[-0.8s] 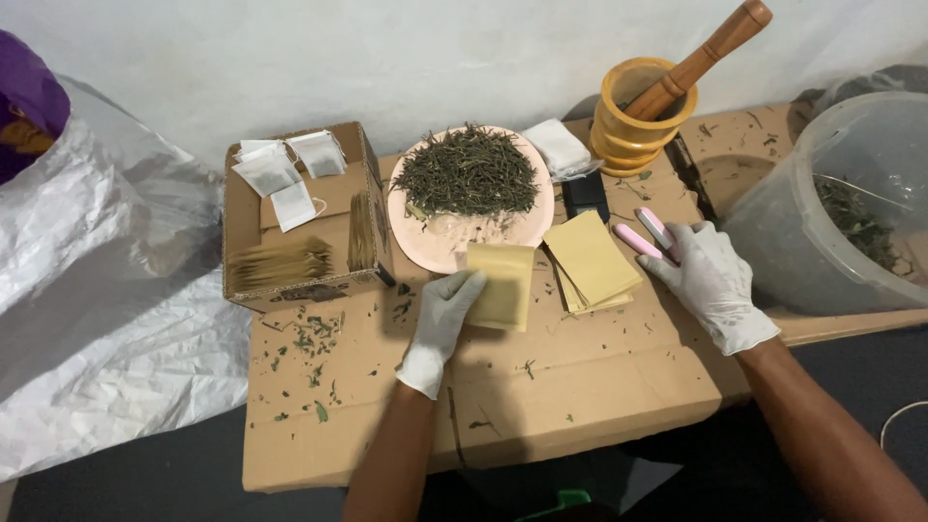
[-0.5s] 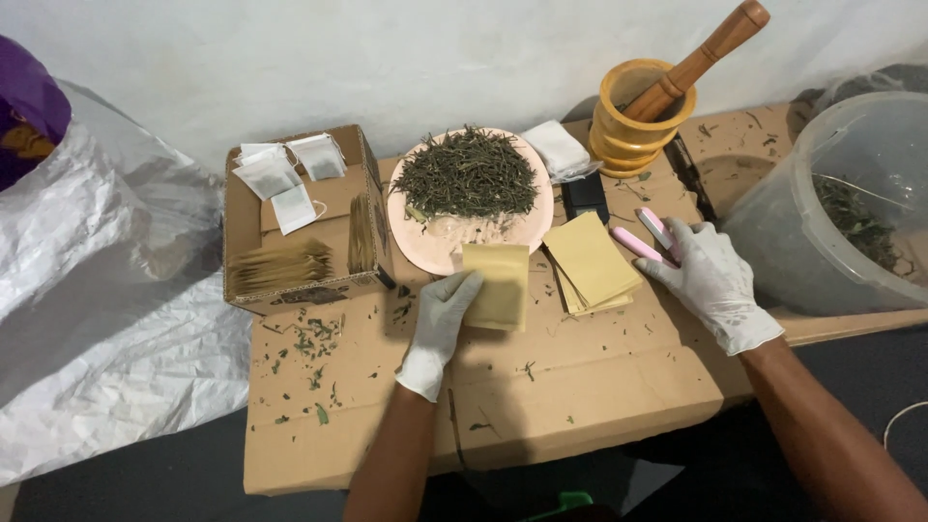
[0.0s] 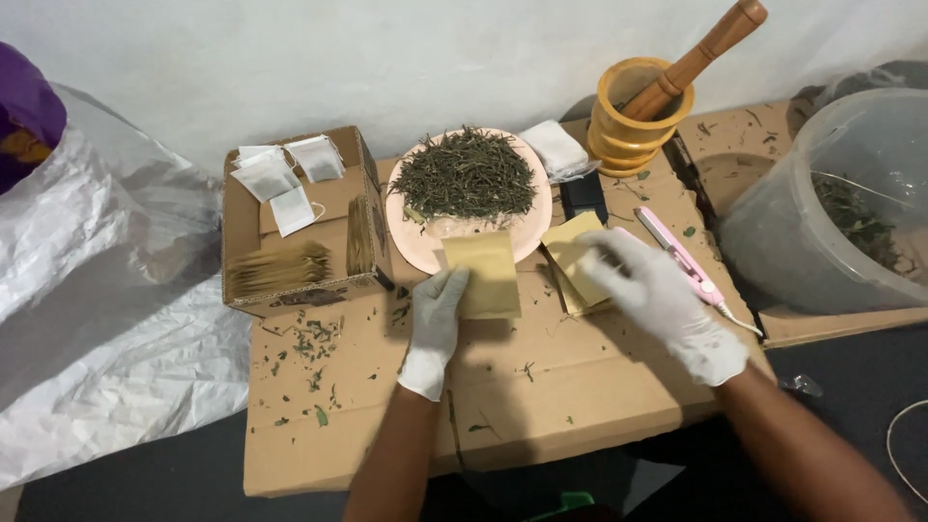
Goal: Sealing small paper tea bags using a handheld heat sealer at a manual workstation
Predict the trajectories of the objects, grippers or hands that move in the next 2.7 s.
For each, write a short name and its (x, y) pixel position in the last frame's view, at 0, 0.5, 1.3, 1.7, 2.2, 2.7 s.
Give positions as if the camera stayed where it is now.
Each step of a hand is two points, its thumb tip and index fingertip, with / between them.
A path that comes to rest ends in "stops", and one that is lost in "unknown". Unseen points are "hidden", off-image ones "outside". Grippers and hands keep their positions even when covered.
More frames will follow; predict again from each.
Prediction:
filled tan paper pouch: (481, 276) (473, 266) (487, 259) (487, 262) (501, 294) (508, 310)
left hand: (465, 270)/(476, 270) (455, 264)/(468, 267) (480, 271)/(489, 276) (486, 274)/(494, 276) (477, 279)/(475, 250) (508, 302)/(511, 295)
right hand: (577, 265)/(574, 243) (499, 285)/(500, 275) (520, 262)/(521, 254) (520, 254)/(523, 247) (533, 284)/(531, 272) (520, 302)/(513, 291)

